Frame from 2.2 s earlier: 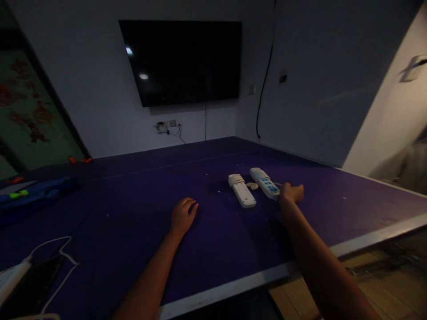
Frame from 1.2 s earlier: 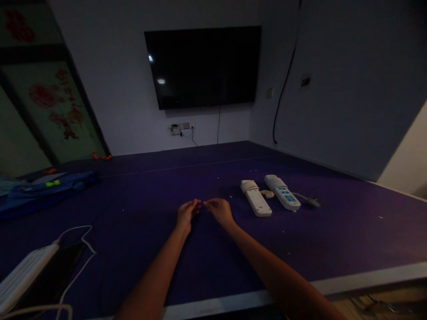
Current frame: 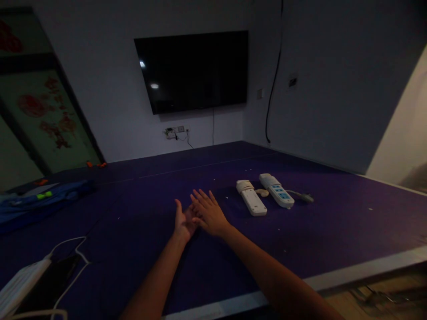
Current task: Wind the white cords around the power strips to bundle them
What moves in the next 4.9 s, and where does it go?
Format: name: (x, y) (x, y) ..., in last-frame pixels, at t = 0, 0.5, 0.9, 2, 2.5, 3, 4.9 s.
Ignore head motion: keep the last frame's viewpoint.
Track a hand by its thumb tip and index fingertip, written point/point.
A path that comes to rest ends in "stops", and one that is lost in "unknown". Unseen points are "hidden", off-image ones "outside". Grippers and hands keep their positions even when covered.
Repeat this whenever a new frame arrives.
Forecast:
left hand: (177, 198)/(200, 201) (206, 208)/(214, 205) (206, 210)/(214, 206) (156, 280)/(158, 246) (36, 289)/(18, 288) (71, 278)/(62, 280) unknown
right hand: (190, 221)/(189, 197) (186, 231)/(193, 221) (186, 230)/(194, 222) (203, 203)/(209, 211) (198, 209)/(204, 217) (198, 211)/(204, 218) (178, 212)/(180, 218)

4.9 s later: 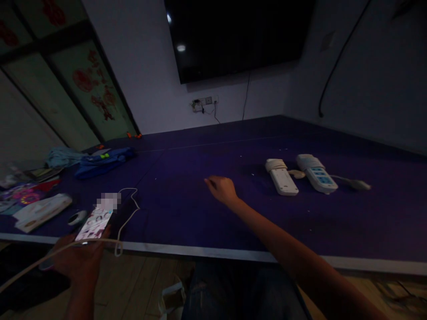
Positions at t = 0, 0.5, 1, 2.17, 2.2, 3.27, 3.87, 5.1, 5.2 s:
right hand: (204, 180)/(205, 186) (122, 206)/(132, 188) (124, 215)/(138, 189) (125, 214)/(137, 189) (125, 214)/(137, 189) (125, 220)/(137, 188) (127, 214)/(132, 191) (133, 206)/(137, 185) (133, 205)/(137, 185)

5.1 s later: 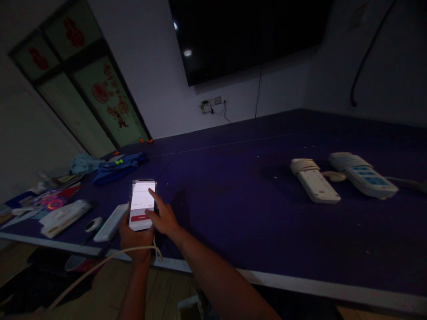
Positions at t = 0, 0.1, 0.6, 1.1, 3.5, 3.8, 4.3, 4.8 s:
right hand: (145, 214)/(149, 192) (146, 213)/(149, 192) (150, 207)/(156, 187) (153, 210)/(157, 189) (154, 201)/(156, 184) (142, 219)/(162, 185) (139, 229)/(160, 188) (143, 225)/(158, 188)

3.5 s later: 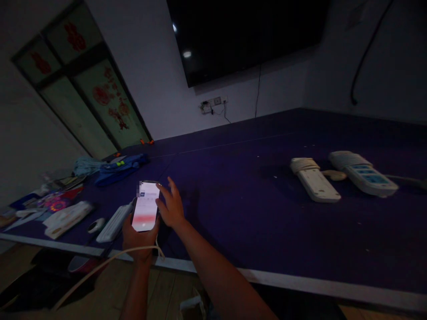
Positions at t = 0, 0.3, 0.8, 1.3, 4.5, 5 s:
right hand: (155, 202)/(157, 185) (144, 219)/(163, 185) (141, 230)/(161, 189) (145, 226)/(159, 189) (149, 209)/(162, 190) (151, 206)/(162, 190)

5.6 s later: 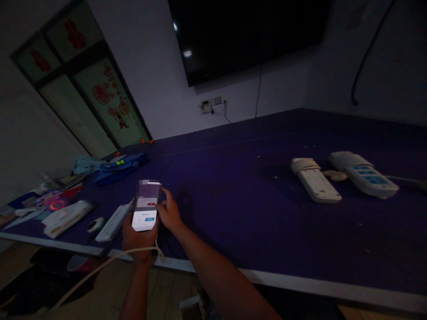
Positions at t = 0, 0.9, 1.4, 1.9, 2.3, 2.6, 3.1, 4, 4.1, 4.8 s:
right hand: (156, 207)/(160, 189) (146, 219)/(156, 189) (153, 202)/(163, 190) (150, 210)/(159, 190) (143, 227)/(158, 190) (143, 226)/(158, 190) (143, 226)/(158, 190) (145, 217)/(158, 190) stops

